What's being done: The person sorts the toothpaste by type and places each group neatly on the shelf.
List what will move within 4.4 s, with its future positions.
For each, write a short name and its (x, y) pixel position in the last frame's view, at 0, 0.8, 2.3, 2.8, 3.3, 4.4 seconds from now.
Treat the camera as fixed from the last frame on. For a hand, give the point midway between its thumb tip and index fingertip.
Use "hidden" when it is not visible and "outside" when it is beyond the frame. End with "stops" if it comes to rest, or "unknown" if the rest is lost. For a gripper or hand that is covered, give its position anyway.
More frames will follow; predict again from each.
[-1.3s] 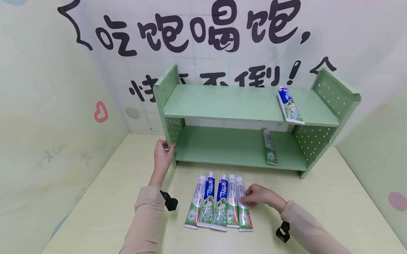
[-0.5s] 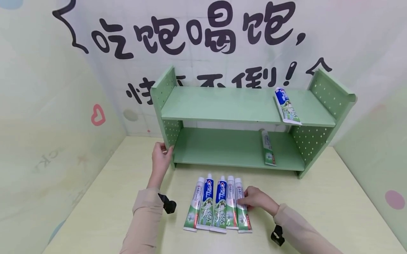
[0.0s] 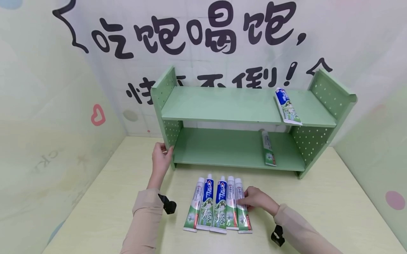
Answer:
white and green toothpaste tube: (242, 206) (242, 207) (251, 183) (247, 168) (243, 155) (236, 150)
right hand: (232, 202) (233, 201) (242, 177) (240, 161) (237, 150) (228, 146)

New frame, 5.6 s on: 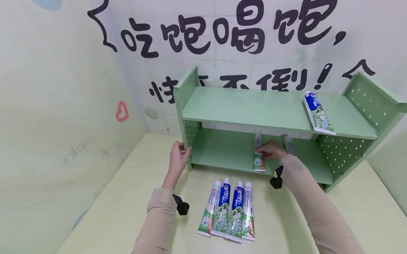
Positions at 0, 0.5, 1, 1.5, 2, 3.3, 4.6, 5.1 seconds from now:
right hand: (249, 150) (251, 150) (252, 150) (255, 148) (258, 144) (252, 158) (244, 190) (242, 196)

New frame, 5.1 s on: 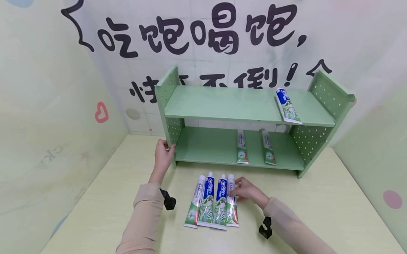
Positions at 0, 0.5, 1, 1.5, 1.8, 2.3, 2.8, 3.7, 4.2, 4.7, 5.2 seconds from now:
white and green toothpaste tube: (232, 201) (232, 201) (231, 200) (231, 200) (231, 200) (231, 200) (232, 200) (231, 193) (227, 177) (224, 168) (223, 160)
right hand: (226, 188) (224, 191) (222, 191) (222, 191) (222, 191) (223, 191) (223, 191) (222, 181) (218, 166) (217, 158) (216, 151)

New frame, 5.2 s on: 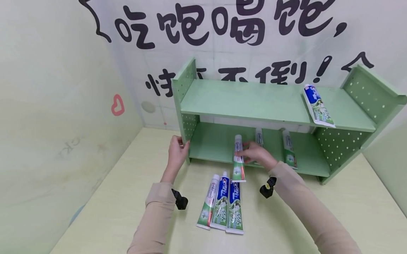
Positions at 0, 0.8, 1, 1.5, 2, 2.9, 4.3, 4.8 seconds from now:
white and green toothpaste tube: (238, 159) (236, 149) (236, 149) (237, 147) stops
right hand: (232, 149) (230, 141) (229, 140) (228, 141) (230, 140) (231, 140) (233, 146) (235, 157)

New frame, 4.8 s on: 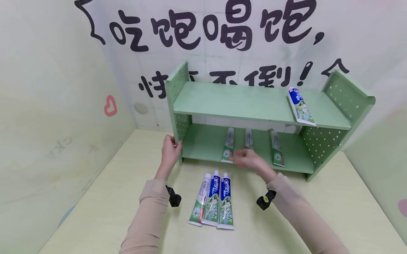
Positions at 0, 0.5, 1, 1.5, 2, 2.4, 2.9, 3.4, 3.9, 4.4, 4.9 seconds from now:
blue and green Crest toothpaste tube: (226, 202) (226, 202) (226, 202) (226, 202) (226, 201) (226, 202) (227, 201) (230, 201) (231, 192) (233, 184) (237, 177)
right hand: (226, 156) (227, 173) (225, 186) (223, 195) (219, 196) (218, 196) (218, 197) (222, 194) (222, 185) (225, 176) (228, 167)

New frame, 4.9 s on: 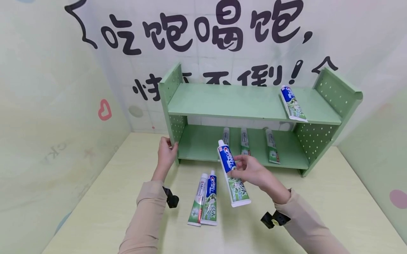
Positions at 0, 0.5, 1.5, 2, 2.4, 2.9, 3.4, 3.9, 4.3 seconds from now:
blue and green Crest toothpaste tube: (233, 175) (236, 162) (252, 123) (254, 113) (253, 106) (253, 103) stops
right hand: (225, 166) (229, 154) (244, 115) (247, 106) (247, 102) (246, 100) (244, 102) (244, 101) (244, 97)

